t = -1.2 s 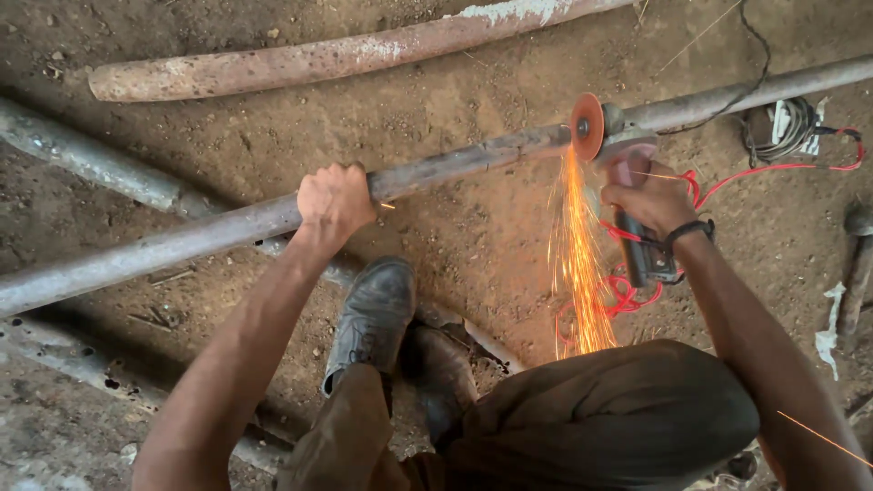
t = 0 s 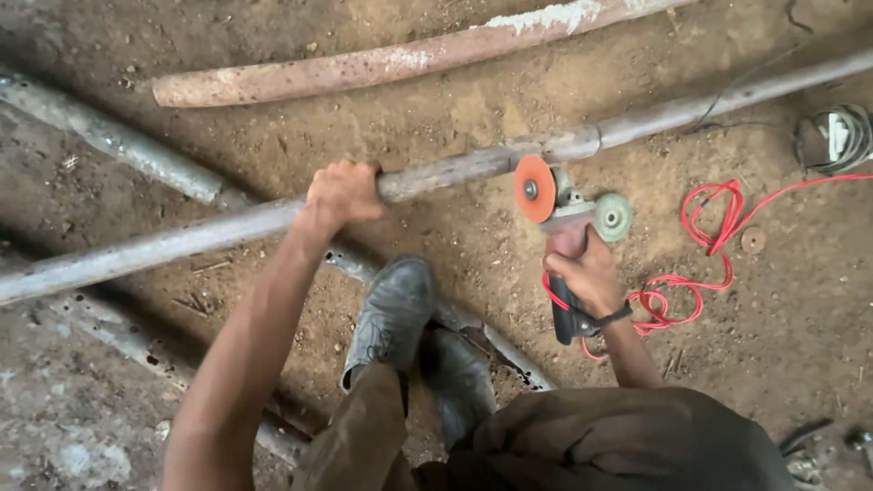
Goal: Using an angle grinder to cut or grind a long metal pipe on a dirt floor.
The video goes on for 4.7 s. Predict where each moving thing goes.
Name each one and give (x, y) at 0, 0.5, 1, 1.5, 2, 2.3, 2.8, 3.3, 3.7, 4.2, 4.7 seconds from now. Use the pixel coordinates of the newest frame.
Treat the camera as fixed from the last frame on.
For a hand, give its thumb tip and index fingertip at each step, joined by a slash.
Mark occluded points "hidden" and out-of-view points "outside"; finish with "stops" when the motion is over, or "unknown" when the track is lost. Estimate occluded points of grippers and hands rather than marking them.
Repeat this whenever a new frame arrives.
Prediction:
angle grinder with orange disc: (566, 243) (575, 245) (569, 228) (570, 227) (570, 219) (569, 211) (562, 218) (562, 216) (559, 212) (560, 199) (570, 285)
long gray metal pipe: (280, 217) (283, 224) (277, 220) (279, 222) (289, 217) (282, 217) (274, 217) (270, 221) (269, 222) (255, 220) (245, 218)
gray open-ended metal pipe: (743, 95) (759, 59) stops
short metal pipe piece: (562, 145) (567, 145) (566, 144) (561, 146) (568, 145) (578, 143) (574, 145) (570, 149) (569, 148) (569, 152) (542, 167)
right hand: (550, 256)/(562, 230) (557, 261)/(578, 235) (551, 244)/(574, 223) (550, 243)/(574, 218) (549, 238)/(579, 218) (548, 231)/(582, 202) (540, 240)/(575, 205) (542, 235)/(576, 204) (542, 231)/(579, 201) (539, 221)/(556, 193) (558, 301)/(561, 284)

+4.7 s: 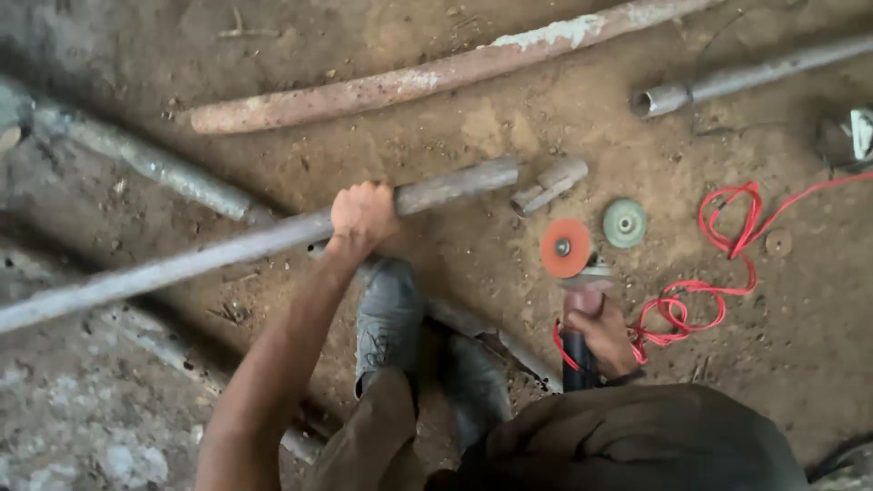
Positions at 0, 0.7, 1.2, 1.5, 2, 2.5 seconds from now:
angle grinder with orange disc: (581, 296) (593, 250) (562, 238) (558, 237) (555, 229) (594, 208)
left hand: (388, 212)/(384, 200) (398, 229)/(386, 210) (387, 227)/(383, 204) stops
right hand: (569, 312)/(573, 296) (572, 273)/(614, 247) (554, 260)/(588, 212) (555, 256)/(582, 212) (562, 249)/(579, 213) (591, 236)/(622, 196)

